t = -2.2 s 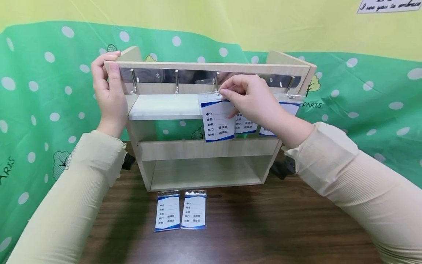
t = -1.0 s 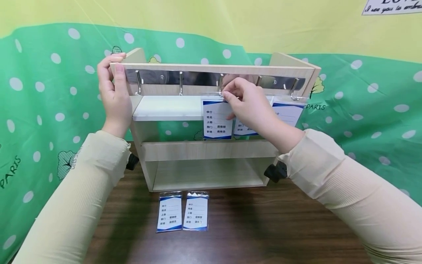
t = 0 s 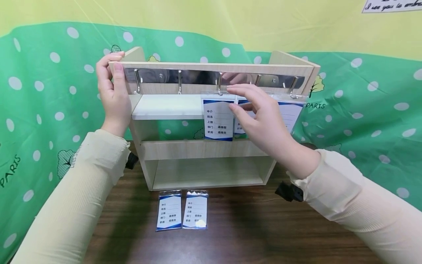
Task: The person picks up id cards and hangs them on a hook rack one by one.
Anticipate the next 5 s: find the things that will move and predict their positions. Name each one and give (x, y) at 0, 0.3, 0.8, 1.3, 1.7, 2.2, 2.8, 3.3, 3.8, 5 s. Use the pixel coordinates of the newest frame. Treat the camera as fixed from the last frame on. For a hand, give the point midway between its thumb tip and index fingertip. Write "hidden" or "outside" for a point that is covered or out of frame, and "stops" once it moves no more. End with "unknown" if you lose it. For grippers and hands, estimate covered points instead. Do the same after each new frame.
right hand: (235, 96) (239, 102) (238, 125) (232, 145) (230, 151) (229, 158) (233, 164) (234, 169) (232, 171) (223, 178)

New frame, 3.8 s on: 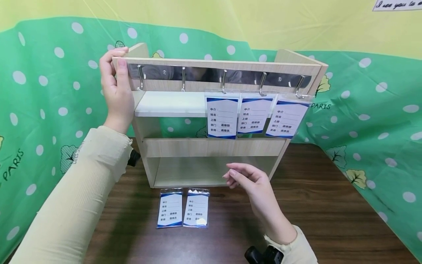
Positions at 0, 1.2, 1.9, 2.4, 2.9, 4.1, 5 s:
right hand: (234, 170) (225, 177) (219, 188) (213, 194) (208, 195) (214, 196) (206, 191)

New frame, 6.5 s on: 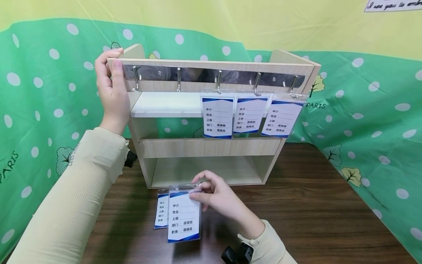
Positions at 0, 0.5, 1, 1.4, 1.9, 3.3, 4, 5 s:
blue and white ID card: (184, 214) (183, 212) (183, 212) (183, 210) (185, 207) (186, 221) (186, 206) (187, 174)
right hand: (197, 192) (197, 191) (196, 192) (195, 191) (196, 189) (193, 197) (193, 183) (197, 149)

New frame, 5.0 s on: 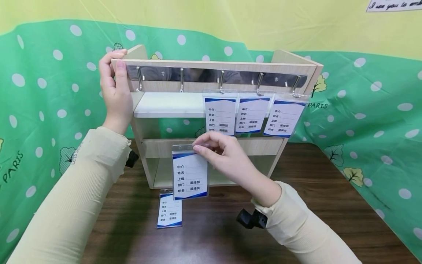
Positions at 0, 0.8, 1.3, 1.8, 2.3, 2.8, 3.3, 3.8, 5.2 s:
blue and white ID card: (190, 173) (187, 144) (185, 124) (183, 119) (183, 118) (183, 120) (183, 120) (185, 119) (182, 112)
right hand: (200, 148) (199, 122) (197, 97) (189, 90) (189, 89) (189, 88) (189, 87) (190, 88) (196, 106)

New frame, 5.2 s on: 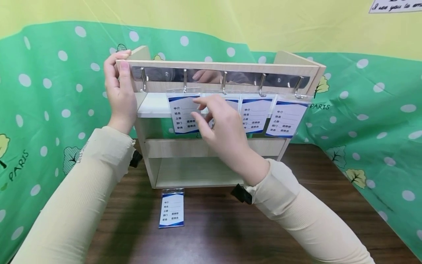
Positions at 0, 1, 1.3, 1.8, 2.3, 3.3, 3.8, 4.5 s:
right hand: (199, 106) (201, 135) (198, 142) (200, 147) (203, 153) (200, 169) (197, 174) (194, 179)

